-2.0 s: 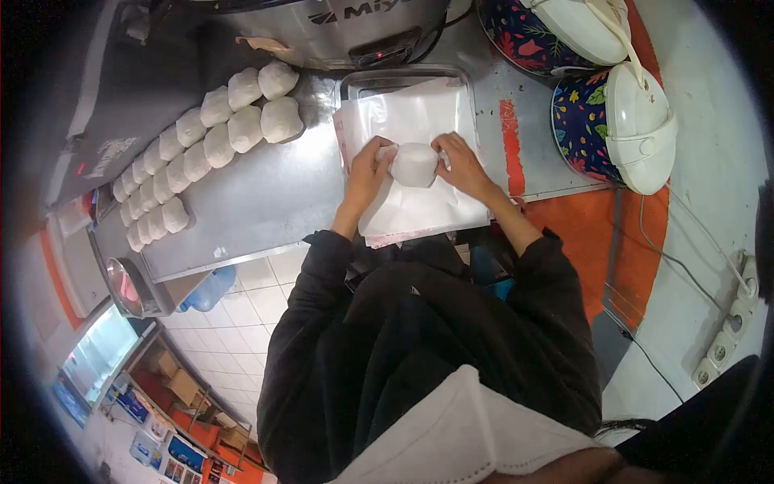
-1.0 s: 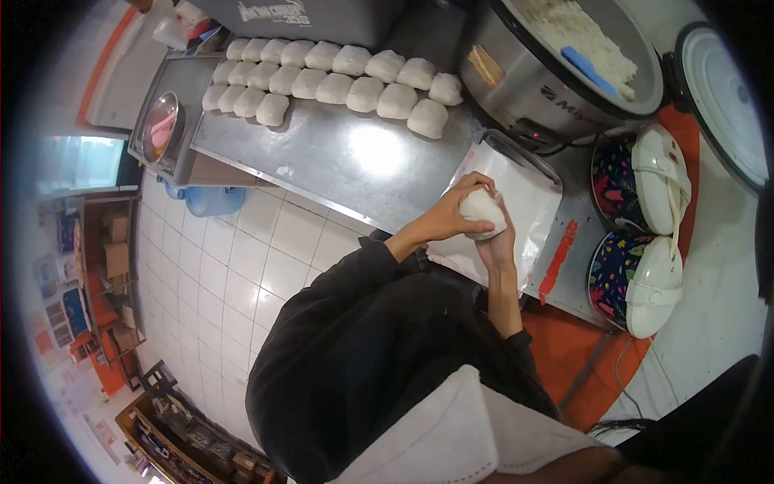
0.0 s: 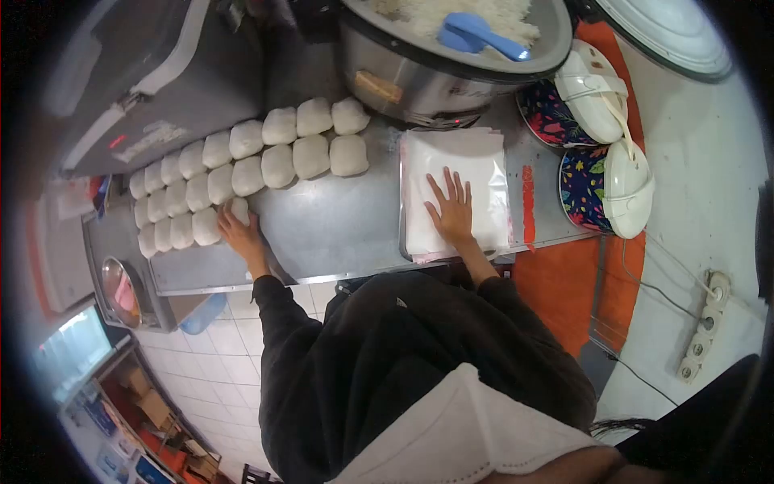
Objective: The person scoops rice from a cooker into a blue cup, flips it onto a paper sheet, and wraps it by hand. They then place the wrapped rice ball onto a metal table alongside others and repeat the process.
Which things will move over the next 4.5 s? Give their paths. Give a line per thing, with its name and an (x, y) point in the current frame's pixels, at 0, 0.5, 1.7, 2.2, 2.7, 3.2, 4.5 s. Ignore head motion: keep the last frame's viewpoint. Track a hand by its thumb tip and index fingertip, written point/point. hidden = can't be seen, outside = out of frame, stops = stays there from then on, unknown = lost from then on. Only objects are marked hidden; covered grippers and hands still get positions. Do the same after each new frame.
blue rice scoop cup: (463, 34) (471, 22) (373, 16) (383, 22) (383, 25) (383, 6) (460, 189)
molded rice portion: hidden hidden hidden (380, 37) (382, 29) (385, 19) hidden
left hand: (253, 210)/(231, 200) (424, 183)/(419, 152) (336, 21)/(286, 11) (337, 28)/(290, 9) (338, 8)/outside (343, 6)/outside (432, 225)/(429, 166)
right hand: (427, 201)/(431, 173) (493, 22)/(483, 4) (412, 10)/(384, 5) (425, 16)/(395, 7) (425, 37)/(401, 27) (433, 13)/outside (495, 203)/(473, 187)

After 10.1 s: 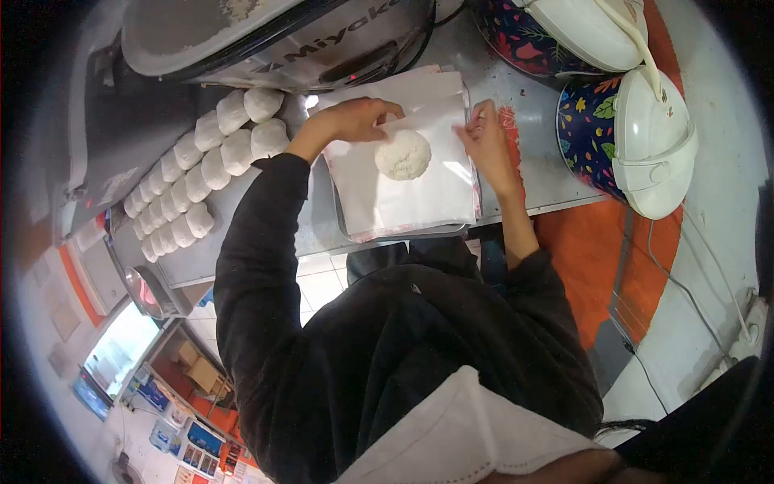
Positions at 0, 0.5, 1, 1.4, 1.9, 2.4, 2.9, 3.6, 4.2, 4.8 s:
white wrapping paper sheet: (404, 167) (407, 173) (399, 176) (404, 174) (401, 163) (402, 168) (401, 165) (406, 166) (323, 222) (208, 215)
molded rice portion: (403, 155) (403, 155) (402, 165) (401, 173) (402, 163) (403, 167) (403, 164) (407, 165) (326, 221) (210, 214)
left hand: (385, 138)/(400, 110) (410, 156)/(430, 137) (430, 174)/(439, 142) (394, 188)/(393, 157) (373, 151)/(365, 136) (369, 188)/(376, 164) (378, 150)/(373, 140) (404, 162)/(390, 148) (352, 234)/(324, 189) (228, 203)/(200, 202)
right hand: (462, 127)/(469, 116) (460, 177)/(453, 170) (449, 205)/(447, 192) (443, 150)/(450, 142) (437, 139)/(442, 130) (445, 170)/(435, 155) (433, 145)/(422, 131) (433, 164)/(424, 151) (346, 163)/(334, 172) outside

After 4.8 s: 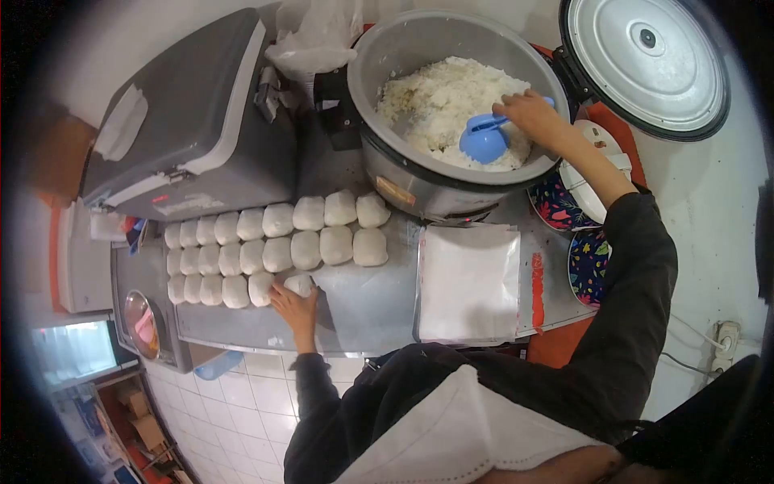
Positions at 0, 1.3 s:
blue rice scoop cup: (484, 140) (397, 136)
white wrapping paper sheet: (299, 287) (299, 203)
molded rice portion: (299, 287) (299, 203)
left hand: (315, 284)/(285, 272) (356, 111)/(339, 104)
right hand: (523, 114)/(498, 106) (439, 132)/(412, 113)

